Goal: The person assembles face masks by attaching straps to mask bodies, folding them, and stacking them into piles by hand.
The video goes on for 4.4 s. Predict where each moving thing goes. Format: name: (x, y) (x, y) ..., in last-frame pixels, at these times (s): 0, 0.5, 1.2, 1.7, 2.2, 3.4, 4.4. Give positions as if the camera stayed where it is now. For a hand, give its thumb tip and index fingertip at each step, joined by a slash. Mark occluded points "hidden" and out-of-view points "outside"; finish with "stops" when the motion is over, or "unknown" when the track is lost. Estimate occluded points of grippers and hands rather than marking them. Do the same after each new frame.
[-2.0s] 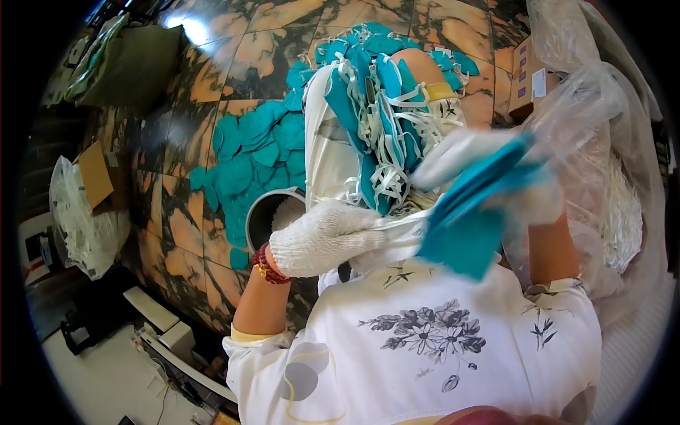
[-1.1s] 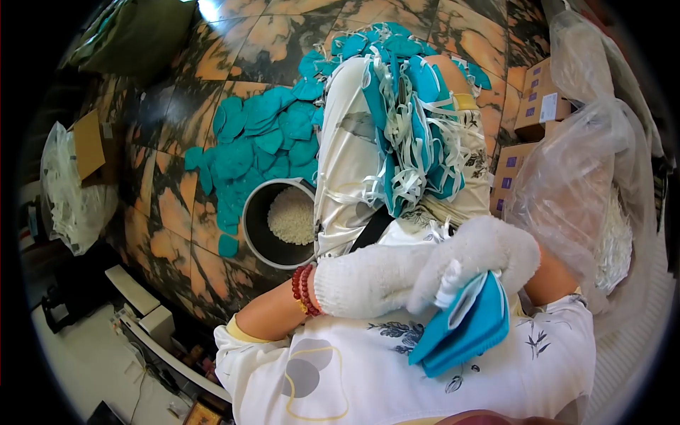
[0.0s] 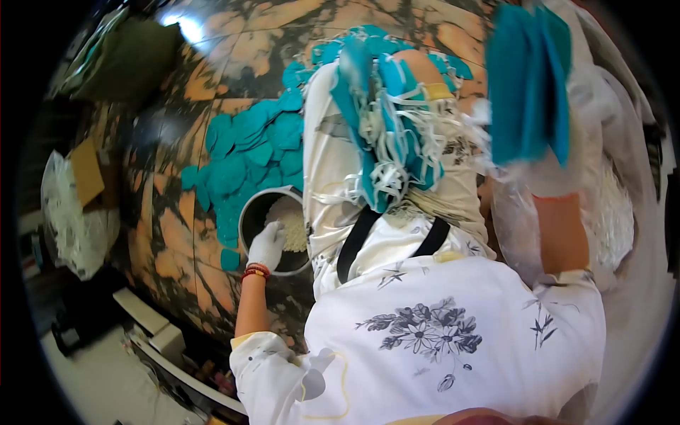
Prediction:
stack of teal face masks: (528, 85) (475, 39) (483, 30) (440, 249) (537, 216) (341, 146) (371, 215)
left hand: (280, 233)/(279, 228) (422, 203)/(426, 109) (421, 168)/(432, 184) (390, 231)/(397, 219) (266, 240)/(268, 249) (315, 162)/(298, 134) (373, 213)/(356, 155)
right hand: (551, 106)/(539, 69) (525, 38)/(480, 10) (544, 30)/(509, 8) (432, 237)/(413, 224) (528, 223)/(508, 225) (388, 166)/(369, 127) (413, 180)/(401, 169)

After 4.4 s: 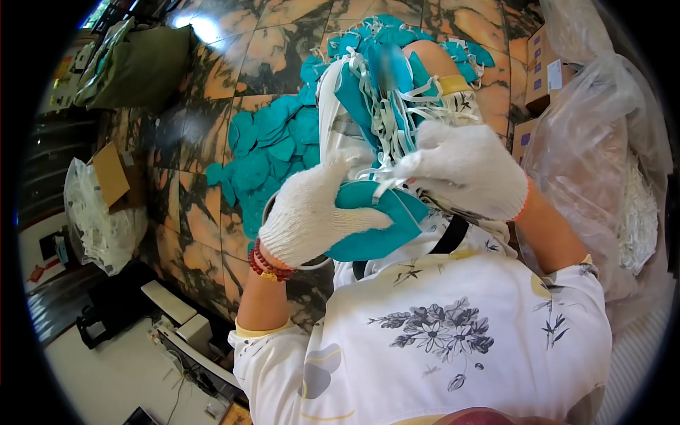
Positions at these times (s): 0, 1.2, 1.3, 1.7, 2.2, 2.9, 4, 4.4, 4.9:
stack of teal face masks: (377, 221) (366, 248) (376, 249) (371, 254) (385, 292) (365, 259) (366, 213) (383, 235) (377, 252)
left hand: (381, 218)/(362, 159) (365, 242)/(350, 213) (376, 242)/(362, 214) (371, 244)/(360, 216) (375, 271)/(369, 255) (362, 248)/(356, 221) (283, 156)/(314, 155) (390, 206)/(363, 177) (394, 233)/(371, 206)
right hand: (420, 185)/(407, 174) (419, 203)/(410, 194) (407, 195)/(396, 187) (415, 210)/(417, 208) (468, 254)/(475, 259) (409, 219)/(407, 226) (403, 207)/(398, 186) (414, 190)/(399, 159) (430, 212)/(418, 214)

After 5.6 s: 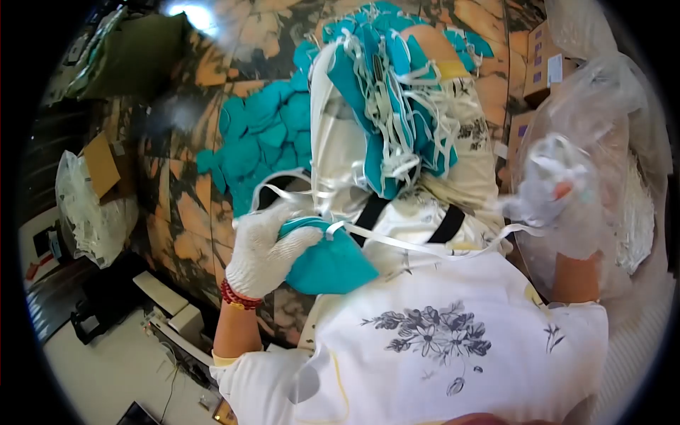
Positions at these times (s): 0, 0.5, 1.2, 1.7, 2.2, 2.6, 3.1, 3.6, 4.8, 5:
stack of teal face masks: (327, 258) (327, 243) (273, 240) (234, 161) (245, 158) stops
bunch of white elastic straps: (547, 181) (400, 208) (639, 231) hidden hidden hidden hidden hidden hidden hidden
single teal face mask: hidden hidden hidden hidden hidden hidden (314, 150) (285, 92) hidden hidden
stack of teal face masks: hidden hidden hidden hidden hidden hidden hidden hidden (403, 62) (416, 49)
left hand: (317, 234)/(309, 222) (317, 225)/(309, 210) (224, 220)/(240, 217) (200, 159)/(189, 169) (328, 158)/(325, 154) (332, 170)/(328, 168) (307, 123)/(310, 128) (296, 97)/(295, 83) (334, 92)/(340, 83) (302, 77)/(313, 64)
right hand: (557, 173)/(546, 143) (395, 206)/(374, 190) (644, 207)/(645, 197) (651, 198)/(656, 197) unknown

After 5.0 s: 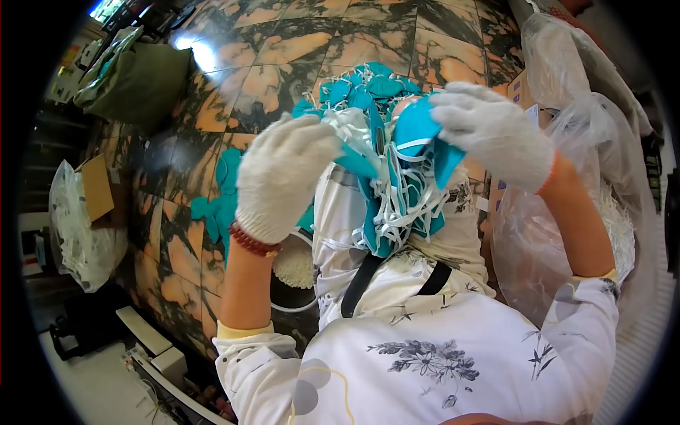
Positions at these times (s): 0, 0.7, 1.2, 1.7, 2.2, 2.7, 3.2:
stack of teal face masks: (416, 133) (434, 131) (415, 163) (388, 124) (422, 107) (499, 74) (471, 215)
left hand: (321, 152)/(332, 142) (374, 144)/(365, 114) (382, 126)/(383, 124) (326, 94)/(363, 85) (381, 117)/(400, 141) (406, 219)/(417, 220) (383, 272)/(384, 276)
right hand: (459, 140)/(447, 134) (481, 133)/(467, 117) (437, 181)/(437, 157) (425, 135)/(435, 88) (420, 145)/(412, 120) (503, 87)/(479, 100) (459, 231)/(444, 200)

